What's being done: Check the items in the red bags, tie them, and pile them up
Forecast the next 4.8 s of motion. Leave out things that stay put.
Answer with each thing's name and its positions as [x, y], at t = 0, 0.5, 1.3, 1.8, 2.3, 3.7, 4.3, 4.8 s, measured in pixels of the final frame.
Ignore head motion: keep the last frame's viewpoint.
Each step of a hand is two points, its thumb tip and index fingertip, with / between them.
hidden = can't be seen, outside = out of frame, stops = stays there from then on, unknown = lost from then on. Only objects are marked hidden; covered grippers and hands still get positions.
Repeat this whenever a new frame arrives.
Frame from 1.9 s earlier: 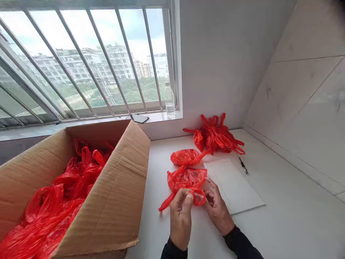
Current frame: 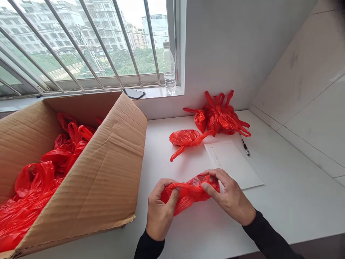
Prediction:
red plastic bag with items: [190, 193] [192, 190] [206, 187] [215, 185] [206, 184] [197, 202] [194, 191] [196, 193]
left hand: [179, 187]/[178, 188] [174, 183]/[172, 181] [184, 195]/[179, 179] [185, 183]/[188, 165] [193, 185]/[208, 171] [181, 198]/[185, 197] [186, 197]/[187, 196] [178, 182]/[171, 173]
right hand: [204, 183]/[204, 178] [215, 180]/[214, 171] [237, 174]/[237, 172] [253, 167]/[238, 160] unknown

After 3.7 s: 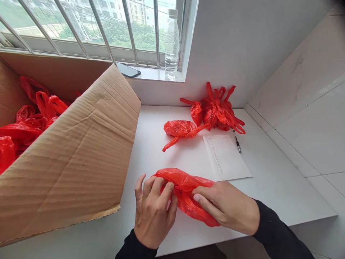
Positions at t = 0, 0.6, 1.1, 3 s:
red plastic bag with items: [188, 194] [185, 183] [187, 186] [194, 187]
left hand: [171, 190]/[176, 189] [176, 189]/[177, 188] [169, 173]/[163, 164] [183, 191]/[181, 176]
right hand: [198, 195]/[204, 207] [200, 194]/[185, 185] [196, 189]/[198, 190] [207, 199]/[196, 200]

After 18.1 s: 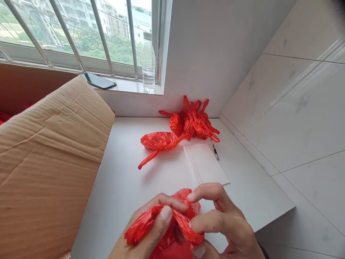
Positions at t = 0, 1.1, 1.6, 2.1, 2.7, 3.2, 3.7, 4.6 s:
red plastic bag with items: [171, 229] [175, 224] [167, 220] [168, 217] [164, 215] [167, 218] [163, 217] [166, 219]
right hand: [194, 237]/[193, 240] [186, 213]/[183, 208] [200, 184]/[198, 185] [183, 200]/[174, 192] [171, 216]/[164, 195] [193, 192]/[183, 185] [177, 216]/[172, 191] [195, 199]/[186, 184]

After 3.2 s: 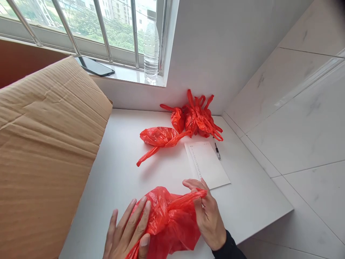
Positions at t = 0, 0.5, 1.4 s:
left hand: [141, 233]/[147, 206] [159, 237]/[159, 207] [141, 239]/[143, 203]
right hand: [194, 194]/[184, 185] [177, 219]/[172, 192] [197, 201]/[188, 185]

